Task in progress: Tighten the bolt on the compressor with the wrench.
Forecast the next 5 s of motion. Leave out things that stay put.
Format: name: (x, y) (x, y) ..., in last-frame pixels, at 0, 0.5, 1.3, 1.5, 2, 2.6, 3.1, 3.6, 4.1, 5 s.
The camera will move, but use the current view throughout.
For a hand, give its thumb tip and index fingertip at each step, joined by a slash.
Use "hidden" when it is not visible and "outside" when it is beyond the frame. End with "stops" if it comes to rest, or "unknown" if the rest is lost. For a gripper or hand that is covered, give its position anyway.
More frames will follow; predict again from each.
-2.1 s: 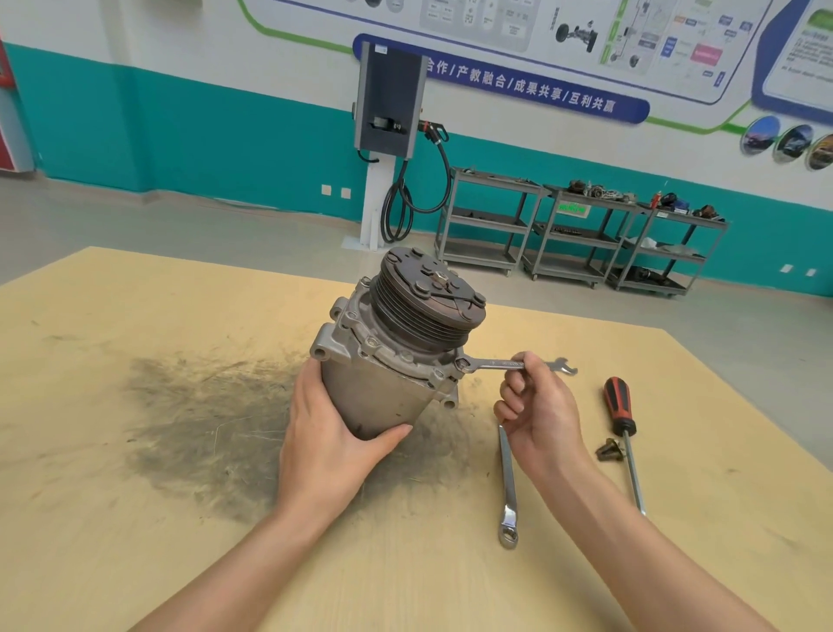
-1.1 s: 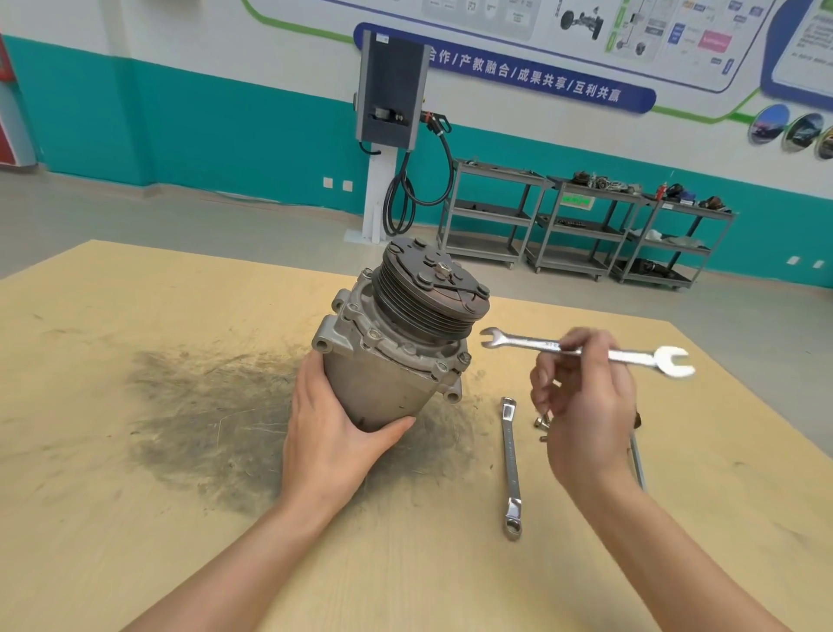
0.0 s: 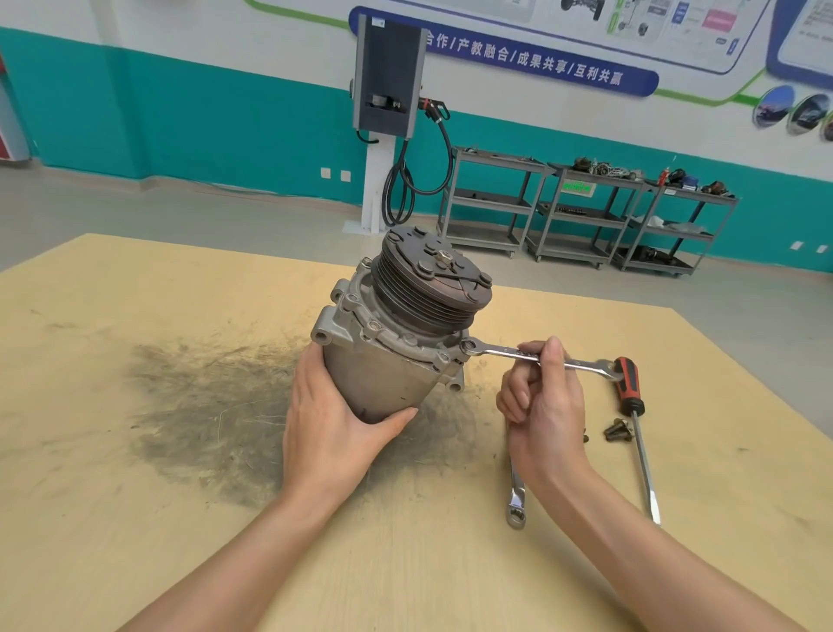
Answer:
silver open-end wrench: (541, 358) (534, 416) (427, 402) (430, 398) (584, 430) (564, 455) (573, 460) stops
left hand: (417, 412)/(325, 336) (416, 411)/(328, 333) (429, 414)/(337, 337) (427, 412)/(335, 340) (416, 411)/(328, 337) (416, 413)/(327, 336) (415, 412)/(326, 334) (415, 410)/(322, 335) (397, 405)/(327, 331) (406, 404)/(321, 329)
right hand: (551, 340)/(521, 351) (501, 385)/(494, 372) (455, 374)/(452, 393) (470, 409)/(454, 395) (562, 435)/(576, 431) (548, 450)/(574, 453) (381, 244)/(420, 182) (378, 245)/(390, 211) (393, 250)/(387, 212) (565, 382)/(559, 384)

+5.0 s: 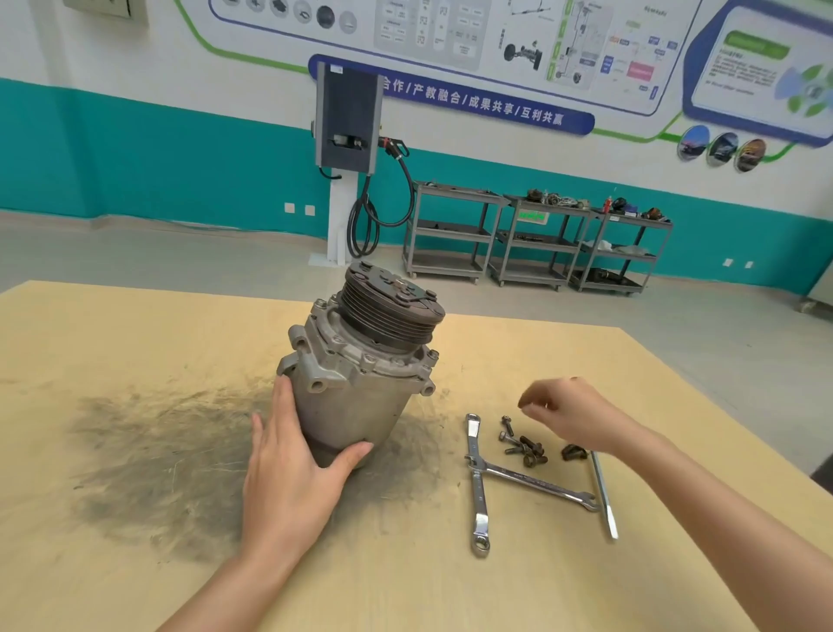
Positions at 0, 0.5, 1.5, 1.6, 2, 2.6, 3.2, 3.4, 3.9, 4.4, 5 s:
small hex bolt: (506, 425) (503, 422) (425, 353) (425, 354) (422, 358) stops
right hand: (522, 406)/(517, 408) (497, 406)/(506, 410) (434, 350)/(437, 352) (434, 351)/(437, 353) (428, 366)/(431, 365) (429, 358)/(424, 354) (423, 349)/(430, 345) (427, 357)/(420, 354) (426, 361)/(419, 355) (428, 360)/(417, 358) (421, 359)/(417, 363)

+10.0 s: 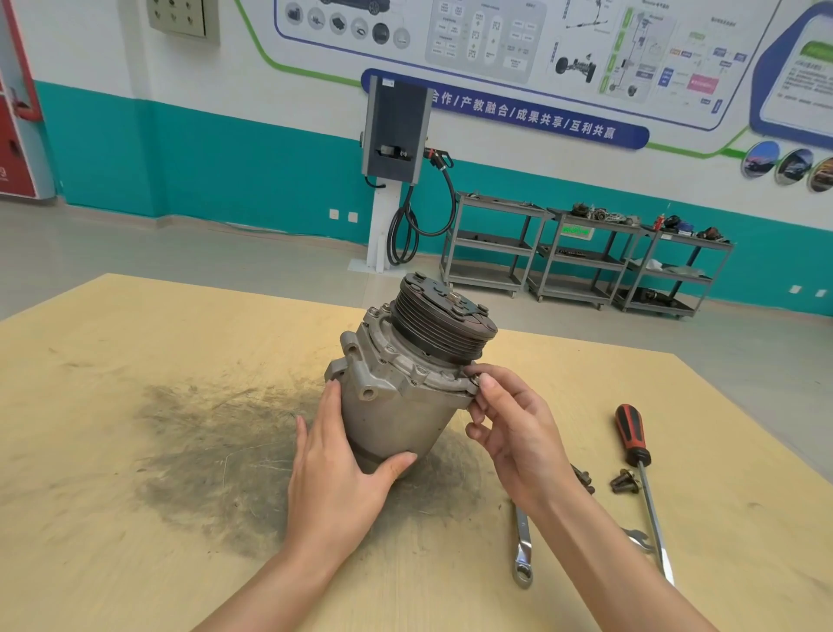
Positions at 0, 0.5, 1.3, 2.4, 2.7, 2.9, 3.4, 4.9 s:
silver open-end wrench: (634, 537) (634, 537) (634, 537) (634, 537) (634, 537) (589, 515) (594, 344) (527, 389)
right hand: (478, 379)/(463, 373) (476, 378)/(464, 376) (469, 368)/(473, 375) (498, 375)/(496, 371) (586, 514)/(583, 503) (588, 505)/(582, 491) (564, 349)/(562, 354) (514, 372)/(514, 393)

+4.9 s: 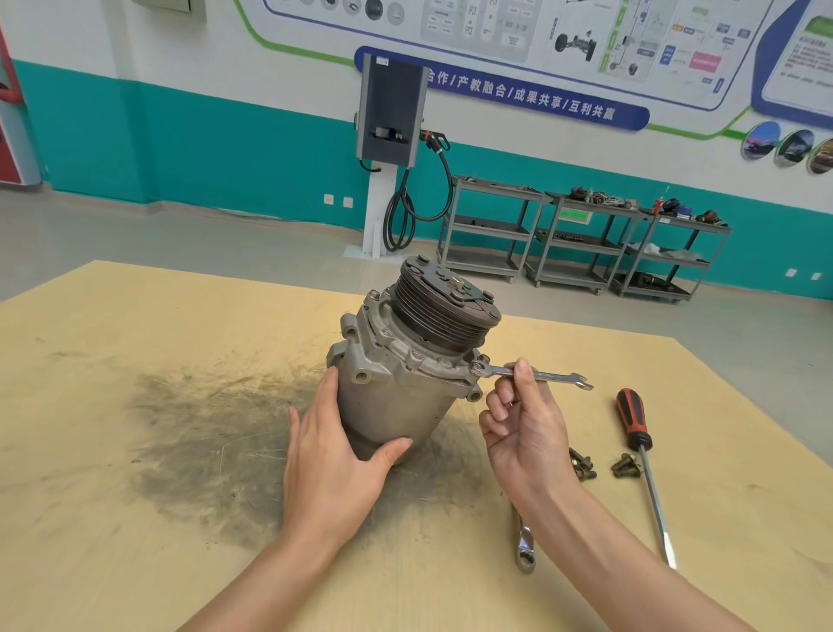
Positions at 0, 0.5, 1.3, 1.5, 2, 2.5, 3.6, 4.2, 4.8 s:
grey metal compressor with black pulley: (413, 357) (412, 359) (412, 358) (412, 360) (413, 361) (409, 358) (417, 374) (426, 384) (435, 384)
silver open-end wrench: (534, 375) (543, 389) (583, 452) (573, 479) (569, 492) stops
left hand: (406, 436)/(330, 362) (410, 440)/(337, 367) (406, 439)/(334, 366) (408, 439)/(334, 365) (408, 437)/(335, 365) (408, 432)/(330, 357) (422, 448)/(330, 353) (416, 444)/(326, 354) (424, 448)/(344, 353)
right hand: (516, 357)/(516, 379) (509, 361)/(513, 376) (574, 454)/(594, 486) (565, 474)/(581, 496) (547, 439)/(575, 456) (374, 259)/(409, 240) (389, 255)/(399, 246) (395, 281)/(388, 261) (435, 275)/(416, 247)

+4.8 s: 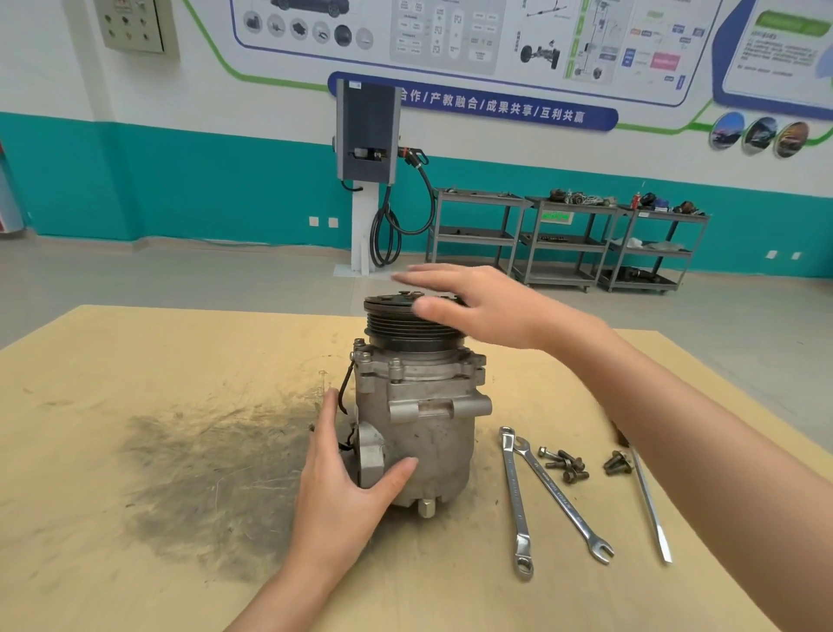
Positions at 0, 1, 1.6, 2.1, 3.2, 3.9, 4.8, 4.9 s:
small hex bolt: (549, 453) (544, 441) (483, 344) (473, 346) stops
right hand: (409, 298)/(390, 271) (535, 430)/(537, 430) (479, 337)/(475, 340) (473, 338)/(466, 346) (475, 339)/(486, 350) (460, 337)/(478, 346) (473, 336)/(471, 345) (474, 334)/(472, 342)

